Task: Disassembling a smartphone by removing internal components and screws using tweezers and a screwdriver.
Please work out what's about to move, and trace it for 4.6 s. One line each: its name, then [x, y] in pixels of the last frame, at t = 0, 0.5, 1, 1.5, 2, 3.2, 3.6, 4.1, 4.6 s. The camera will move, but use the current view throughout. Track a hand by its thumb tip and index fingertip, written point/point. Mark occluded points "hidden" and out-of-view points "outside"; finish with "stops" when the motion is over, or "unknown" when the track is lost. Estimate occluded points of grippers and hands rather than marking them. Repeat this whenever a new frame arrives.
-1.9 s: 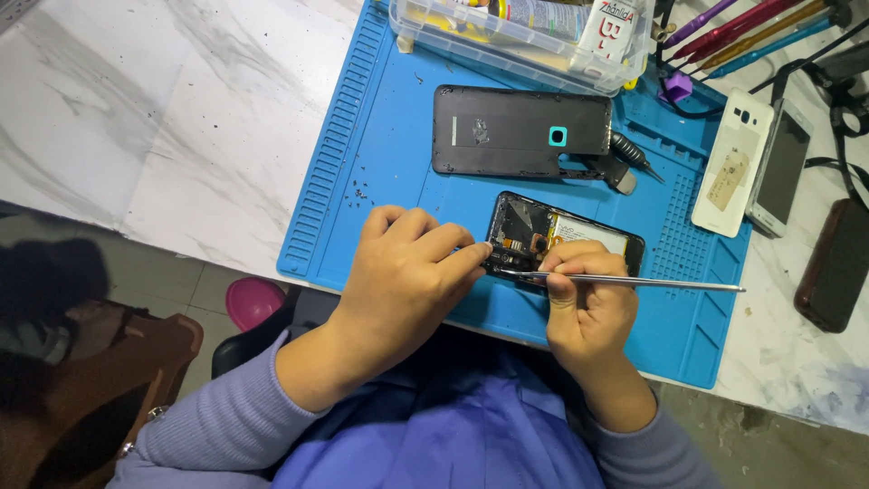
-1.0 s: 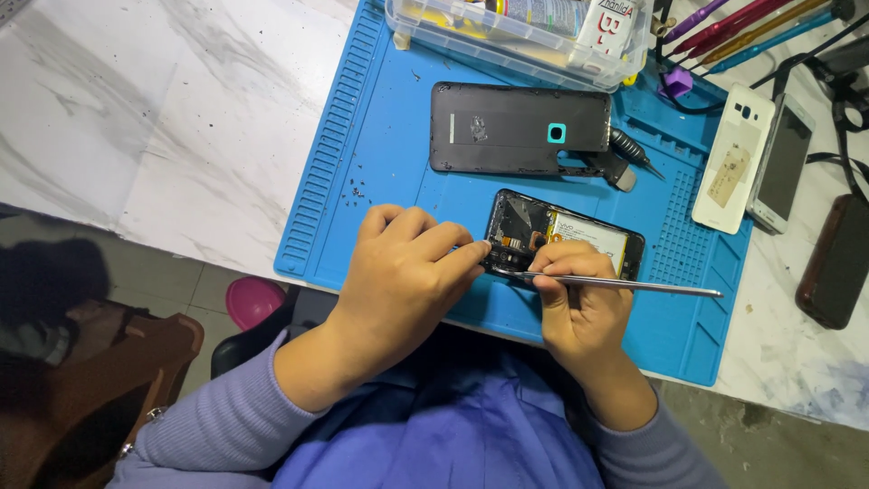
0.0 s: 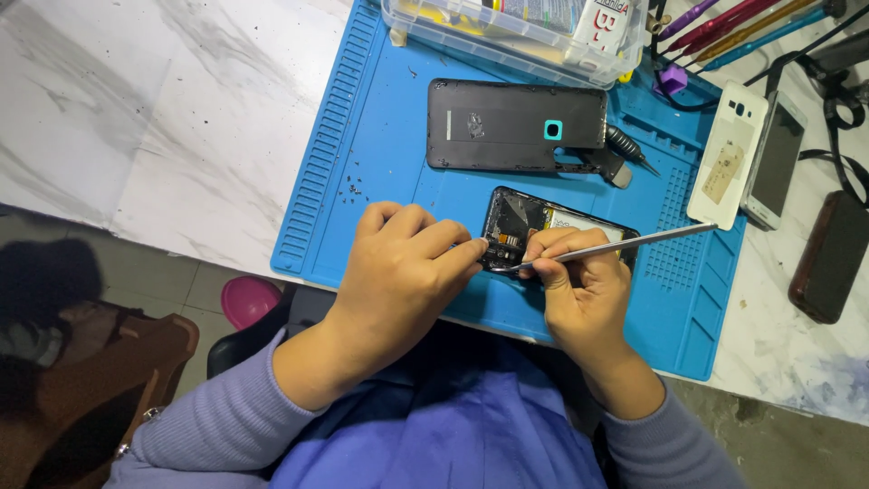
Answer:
curved metal tweezers: [607, 249] [597, 254] [610, 262] [608, 267] [608, 252] [607, 267] [605, 270] [608, 272] [608, 285]
left hand: [477, 248]/[478, 247] [478, 248]/[478, 247] [478, 247]/[477, 246] [475, 251]/[478, 247] [476, 251]/[480, 247] [457, 226]/[476, 234] [456, 227]/[478, 230] stops
right hand: [539, 253]/[547, 257] [532, 266]/[538, 267] [543, 264]/[554, 259] [545, 266]/[554, 261] [542, 257]/[550, 258] [537, 273]/[542, 271] [539, 275]/[538, 271] [542, 276]/[543, 275] [535, 284]/[544, 270]

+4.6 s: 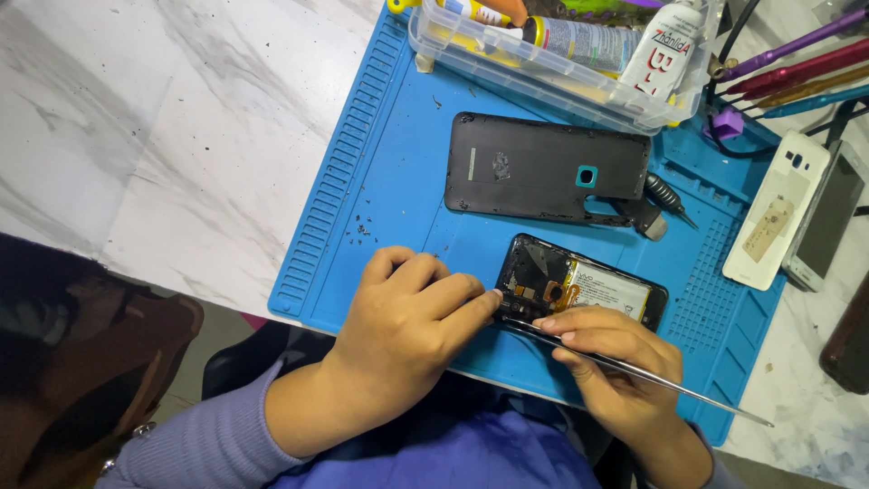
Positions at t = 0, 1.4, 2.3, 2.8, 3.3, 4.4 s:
curved metal tweezers: [634, 369] [638, 362] [639, 370] [629, 391] [635, 367] [635, 375]

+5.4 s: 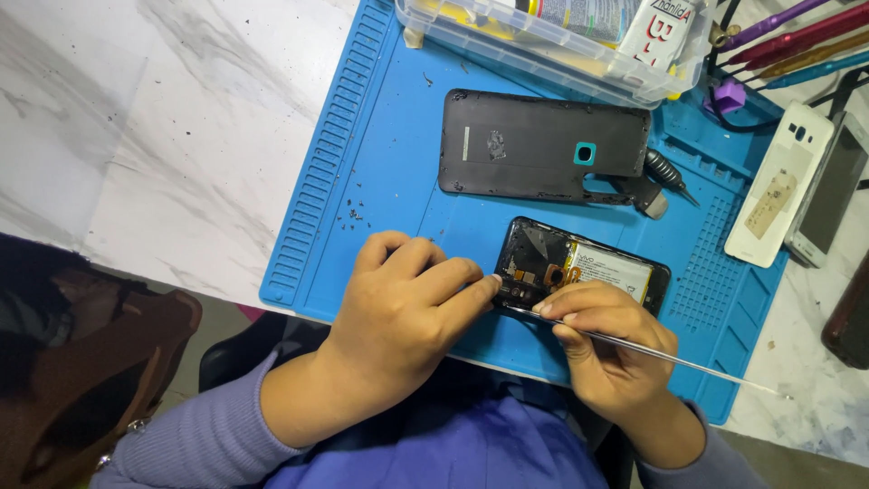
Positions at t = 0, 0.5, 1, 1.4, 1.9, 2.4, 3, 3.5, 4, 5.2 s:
curved metal tweezers: [641, 349] [624, 380] [638, 336] [669, 354] [564, 431] [458, 341] [457, 311] [335, 333] hidden [435, 293]
black precision screwdriver: [660, 166] [660, 166] [660, 166] [660, 166] [660, 166] [667, 161] [832, 260] hidden hidden [809, 357]
left hand: [468, 269]/[492, 277] [475, 272]/[492, 277] [469, 267]/[492, 276] [470, 268]/[494, 276] [574, 406]/[620, 392] [523, 321]/[527, 291] [488, 280]/[488, 295] [378, 328]/[370, 302] unknown
right hand: [556, 327]/[566, 323] [544, 336]/[557, 334] [555, 323]/[559, 321] [581, 335]/[597, 322] [561, 330]/[587, 363] [680, 181]/[688, 149] [778, 246]/[867, 237] [558, 316]/[616, 298] [471, 160]/[559, 245] [777, 396]/outside

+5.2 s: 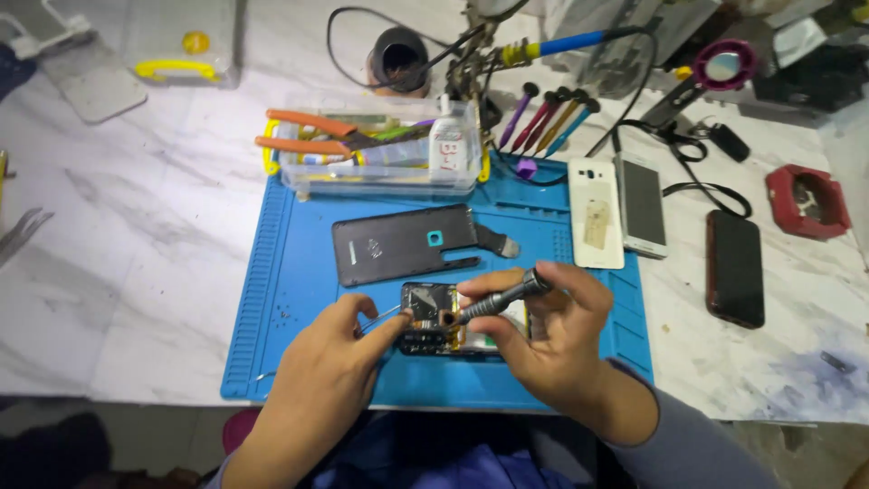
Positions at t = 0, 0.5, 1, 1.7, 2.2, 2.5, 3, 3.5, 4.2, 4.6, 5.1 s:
curved metal tweezers: [333, 342] [344, 328] [341, 329] [340, 329] [340, 328] [337, 329] [336, 330] [336, 330] [336, 329] [325, 332] [259, 362]
black precision screwdriver: [500, 299] [449, 327] [441, 334] [432, 333] [432, 346] [434, 342] [434, 344] [437, 345] [439, 329] [462, 303] [511, 263]
left hand: [373, 346]/[404, 313] [407, 345]/[396, 316] [406, 345]/[390, 322] [405, 343]/[389, 322] [407, 338]/[390, 323] [402, 328]/[389, 323] [400, 323]/[385, 329] [403, 324]/[387, 327] [398, 335]/[374, 334] [363, 327]/[367, 335] [292, 352]/[232, 326]
right hand: [478, 324]/[542, 266] [431, 349]/[464, 318] [423, 354]/[453, 327] [424, 346]/[437, 333] [420, 354]/[437, 356] [423, 351]/[435, 346] [421, 355]/[435, 350] [422, 354]/[438, 349] [423, 344]/[447, 326] [436, 323]/[460, 290] [515, 275]/[483, 236]

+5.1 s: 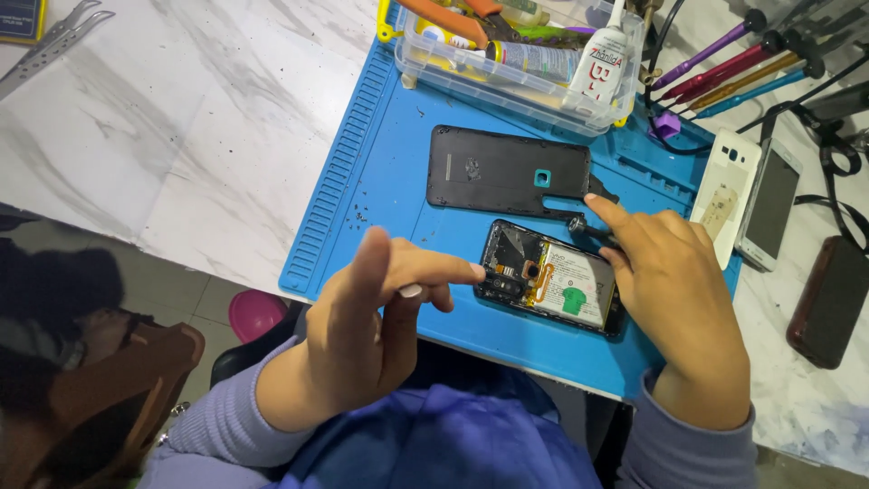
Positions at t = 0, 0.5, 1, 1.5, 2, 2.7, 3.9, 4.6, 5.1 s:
curved metal tweezers: [387, 293] [502, 344] [571, 392] [524, 383] [526, 378] [576, 349] [566, 366] [574, 367] [574, 361]
left hand: [407, 287]/[385, 244] [564, 467]/[589, 481] [479, 273]/[492, 265] [458, 259]/[470, 259] [458, 255]/[476, 248] [460, 254]/[479, 248] [460, 254]/[480, 248] [477, 265]/[478, 254] [475, 269]/[480, 254]
right hand: [612, 252]/[593, 200] [502, 338]/[493, 325] [529, 360]/[546, 347] [497, 362]/[505, 351] [500, 362]/[510, 352] [524, 339]/[538, 330] [517, 350]/[526, 341] [525, 353]/[540, 344] [519, 343]/[532, 339]

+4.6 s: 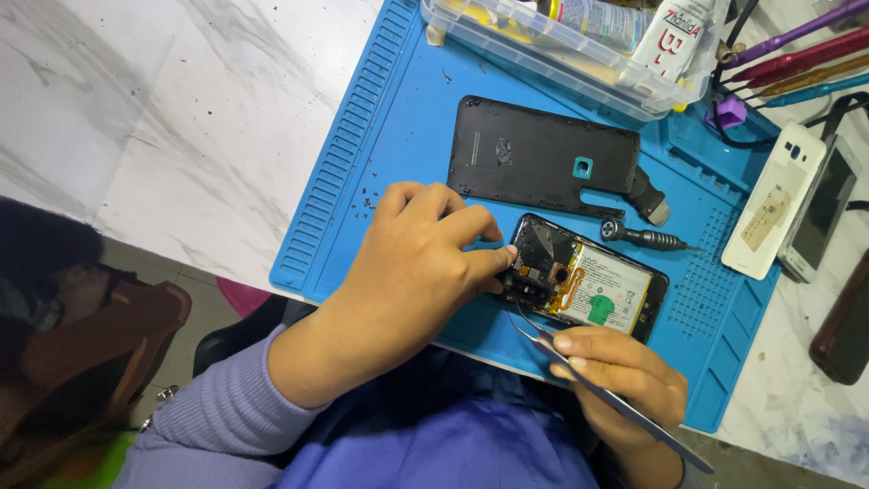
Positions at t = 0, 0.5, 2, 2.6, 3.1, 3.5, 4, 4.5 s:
curved metal tweezers: [611, 397] [613, 390] [611, 387] [609, 393] [615, 386] [612, 386] [612, 387] [592, 410]
right hand: [553, 371]/[574, 366] [548, 362]/[563, 359] [552, 360]/[567, 351] [548, 363]/[562, 357] [554, 360]/[567, 351] [555, 363]/[566, 351] [552, 358]/[563, 350] [535, 363]/[549, 355]

